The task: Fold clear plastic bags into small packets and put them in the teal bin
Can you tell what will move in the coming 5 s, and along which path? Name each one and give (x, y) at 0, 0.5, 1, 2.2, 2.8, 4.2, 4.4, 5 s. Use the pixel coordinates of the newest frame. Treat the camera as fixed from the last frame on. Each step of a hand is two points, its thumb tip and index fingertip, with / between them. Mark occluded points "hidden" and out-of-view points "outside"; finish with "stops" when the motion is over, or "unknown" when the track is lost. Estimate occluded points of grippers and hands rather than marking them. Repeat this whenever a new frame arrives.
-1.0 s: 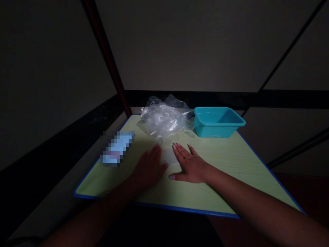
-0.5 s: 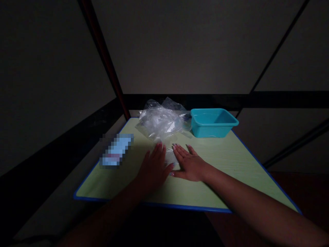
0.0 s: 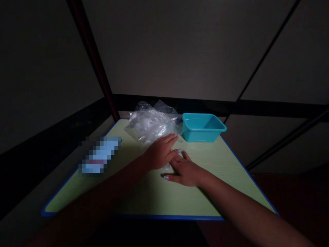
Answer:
clear plastic bag: (166, 163) (163, 160) (160, 161) (161, 160) (160, 160) (162, 164) (163, 163) (157, 160)
left hand: (178, 151)/(180, 138) (158, 163)/(164, 148) (159, 169)/(165, 155) (157, 160)/(157, 158) (155, 162)/(159, 159) (160, 178)/(165, 160) (160, 174)/(164, 160) (151, 153)/(152, 155)
right hand: (164, 180)/(164, 156) (169, 164)/(165, 157) (166, 172)/(161, 169) (170, 169)/(171, 174) (169, 174)/(165, 175) (166, 183)/(161, 174) (166, 182)/(162, 175) (166, 178)/(162, 156)

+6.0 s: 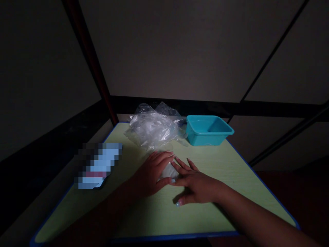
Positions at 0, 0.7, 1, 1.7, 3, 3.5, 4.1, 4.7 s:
clear plastic bag: (169, 172) (169, 171) (171, 175) (166, 171) (166, 171) (168, 163) (166, 169) (173, 170)
left hand: (172, 178)/(174, 161) (171, 178)/(168, 158) (177, 181)/(175, 156) (168, 177)/(161, 157) (166, 184)/(169, 160) (163, 165)/(165, 169) (155, 157)/(153, 151) (178, 191)/(174, 164)
right hand: (178, 209)/(165, 182) (174, 179)/(169, 159) (170, 186)/(168, 163) (172, 188)/(167, 162) (179, 181)/(170, 178) (186, 160)/(181, 155) (181, 164)/(179, 161) (177, 180)/(171, 160)

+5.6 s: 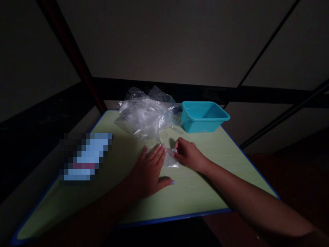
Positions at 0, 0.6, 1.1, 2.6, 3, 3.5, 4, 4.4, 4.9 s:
clear plastic bag: (169, 158) (169, 158) (168, 160) (165, 166) (162, 162) (165, 160) (164, 161) stops
left hand: (173, 179)/(167, 152) (170, 175)/(167, 151) (170, 166)/(165, 149) (164, 169)/(156, 176) (161, 161)/(159, 160) (169, 178)/(168, 175) (160, 169)/(161, 169) (163, 174)/(159, 169) (162, 168)/(157, 166)
right hand: (174, 154)/(175, 150) (173, 153)/(172, 148) (170, 157)/(172, 152) (173, 164)/(170, 159) (170, 158)/(165, 151) (170, 158)/(167, 154) (169, 157)/(164, 156) (165, 158)/(162, 155) (170, 154)/(167, 150)

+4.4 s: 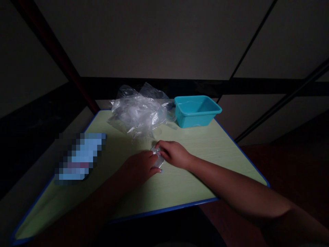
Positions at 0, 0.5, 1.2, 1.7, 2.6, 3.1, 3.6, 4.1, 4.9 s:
clear plastic bag: (159, 158) (159, 158) (157, 163) (157, 160) (152, 161) (152, 162) (152, 163) (153, 163) (158, 161)
left hand: (158, 169)/(155, 165) (157, 163)/(152, 162) (161, 173)/(170, 147) (159, 164)/(160, 147) (134, 150)/(145, 125) (115, 138)/(130, 122) (125, 136)/(134, 122) (122, 135)/(129, 121) (120, 133)/(132, 124)
right hand: (160, 153)/(156, 151) (164, 150)/(162, 145) (163, 192)/(153, 167) (163, 197)/(153, 169) (159, 175)/(149, 154) (135, 166)/(128, 149) (136, 165)/(130, 155) (141, 150)/(132, 139) (158, 163)/(156, 155)

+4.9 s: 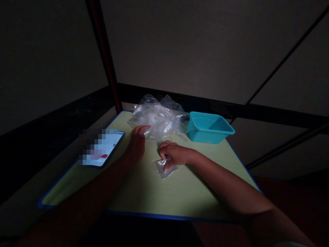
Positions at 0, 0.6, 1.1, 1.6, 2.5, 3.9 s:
clear plastic bag: (166, 167) (161, 167) (163, 164) (165, 152) (168, 155) (172, 157)
left hand: (141, 134)/(150, 128) (143, 135)/(153, 128) (167, 171)/(173, 153) unknown
right hand: (165, 170)/(165, 161) (173, 190)/(164, 176) (176, 195)/(165, 176) (174, 151)/(174, 149) (175, 152)/(174, 151) (177, 150)/(177, 153)

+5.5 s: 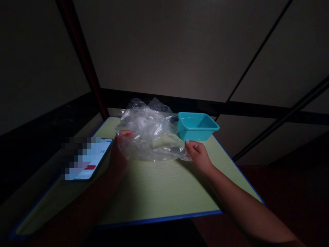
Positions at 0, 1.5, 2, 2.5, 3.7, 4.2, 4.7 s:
clear plastic bag: (153, 148) (166, 160) (165, 157) (164, 161) (161, 176) (162, 176) (161, 178)
right hand: (185, 141)/(189, 154) (180, 145)/(185, 150) (180, 145)/(177, 141) (182, 148)/(179, 135) (179, 149)/(179, 147) (179, 151)/(180, 150) (177, 153)/(176, 155)

